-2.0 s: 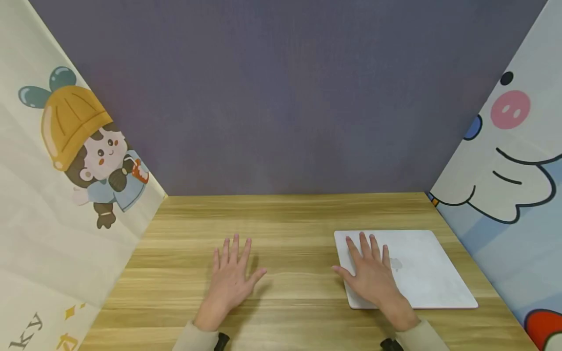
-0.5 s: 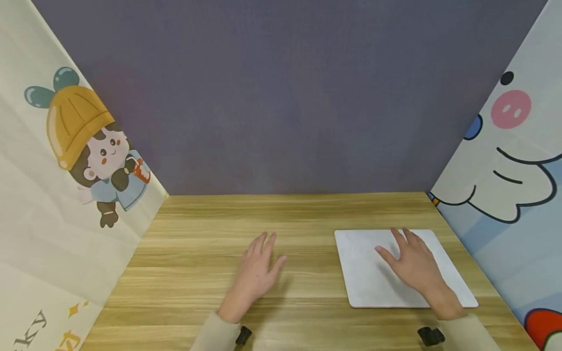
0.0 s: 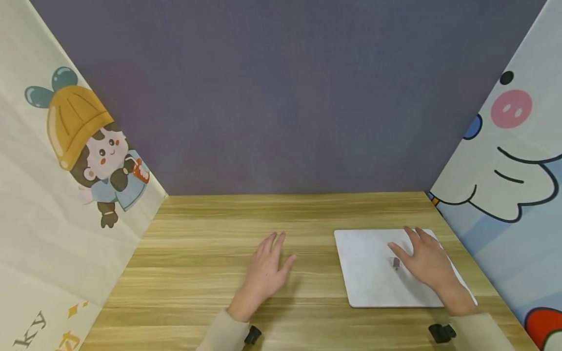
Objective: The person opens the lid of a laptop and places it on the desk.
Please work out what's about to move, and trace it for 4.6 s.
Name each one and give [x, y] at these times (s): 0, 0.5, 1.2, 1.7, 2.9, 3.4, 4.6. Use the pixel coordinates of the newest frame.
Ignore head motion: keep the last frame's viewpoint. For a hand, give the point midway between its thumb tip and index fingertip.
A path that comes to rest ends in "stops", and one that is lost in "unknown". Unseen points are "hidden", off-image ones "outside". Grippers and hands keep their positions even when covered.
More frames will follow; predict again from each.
left hand: [292, 246] [302, 246] [316, 247] [324, 249] [332, 254] [339, 256] [353, 264]
right hand: [404, 238] [415, 238] [429, 239] [434, 241] [439, 250] [440, 252] [442, 255]

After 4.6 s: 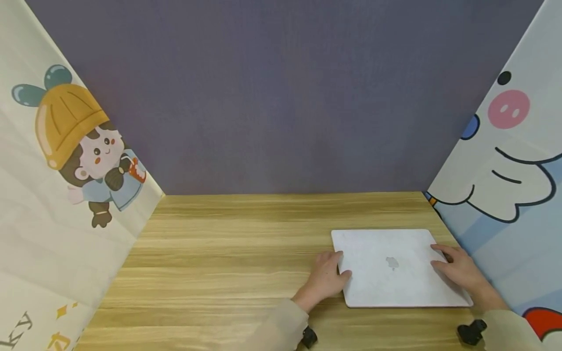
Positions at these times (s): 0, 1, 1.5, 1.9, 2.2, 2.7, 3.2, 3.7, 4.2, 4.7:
silver laptop: [399, 267] [398, 268] [395, 268] [390, 268] [388, 269] [381, 268] [375, 267] [367, 266] [361, 265] [354, 264]
left hand: [349, 264] [351, 266] [346, 266] [342, 267] [340, 267] [333, 266] [325, 264] [318, 262] [313, 261] [306, 260]
right hand: [439, 255] [438, 255] [434, 256] [432, 258] [430, 259] [425, 260] [418, 260] [412, 260] [405, 260] [397, 260]

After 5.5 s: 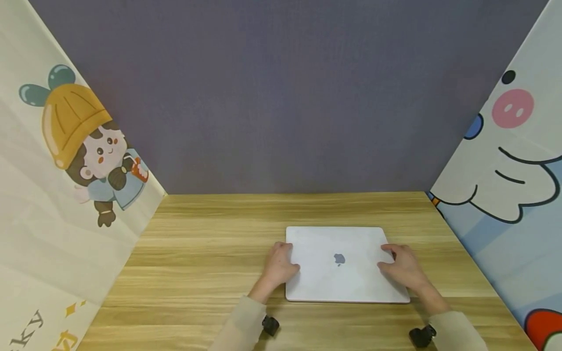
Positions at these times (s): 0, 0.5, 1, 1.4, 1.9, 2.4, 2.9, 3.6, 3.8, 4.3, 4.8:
silver laptop: [342, 263] [335, 263] [330, 263] [323, 263] [319, 260] [315, 260] [310, 261] stops
left hand: [296, 259] [290, 259] [285, 260] [280, 259] [276, 257] [272, 257] [267, 257] stops
right hand: [386, 259] [378, 259] [373, 259] [368, 259] [362, 255] [358, 255] [354, 255] stops

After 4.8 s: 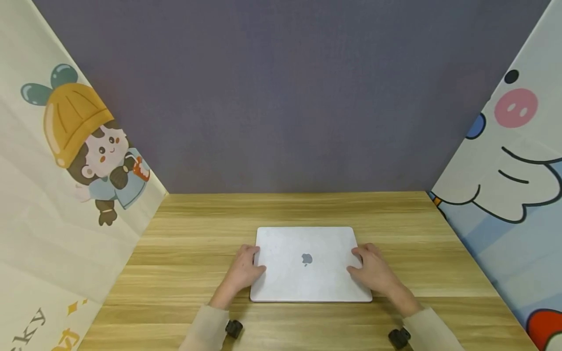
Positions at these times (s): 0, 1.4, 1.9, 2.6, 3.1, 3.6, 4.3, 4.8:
left hand: [263, 260] [262, 275] unknown
right hand: [354, 263] [344, 288] [344, 291] stops

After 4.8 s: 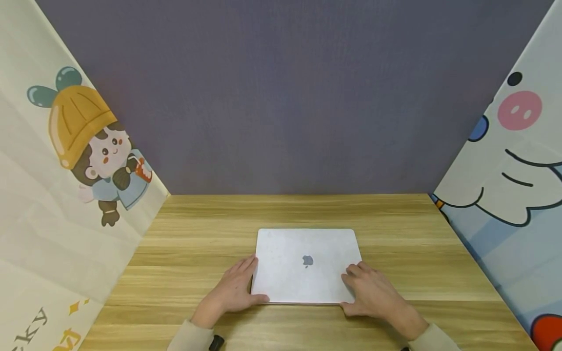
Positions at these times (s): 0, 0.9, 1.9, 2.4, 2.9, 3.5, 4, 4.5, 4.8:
right hand: [346, 296] [347, 295] [347, 292] [348, 291] [350, 286] [352, 284] [353, 281] stops

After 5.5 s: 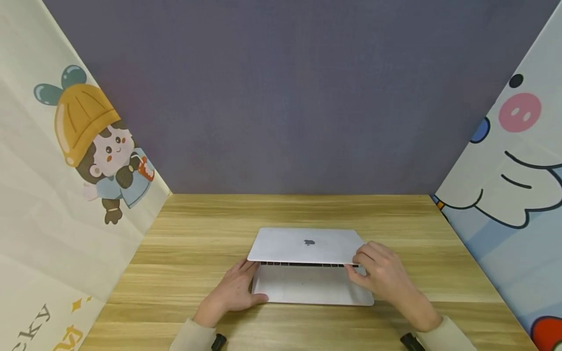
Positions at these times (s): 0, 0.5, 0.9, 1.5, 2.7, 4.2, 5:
silver laptop: [310, 265] [310, 265] [310, 265] [310, 264] [310, 258] [309, 248] [309, 245]
right hand: [354, 266] [354, 256] [354, 248] [355, 236] [352, 216] [347, 191] [345, 186]

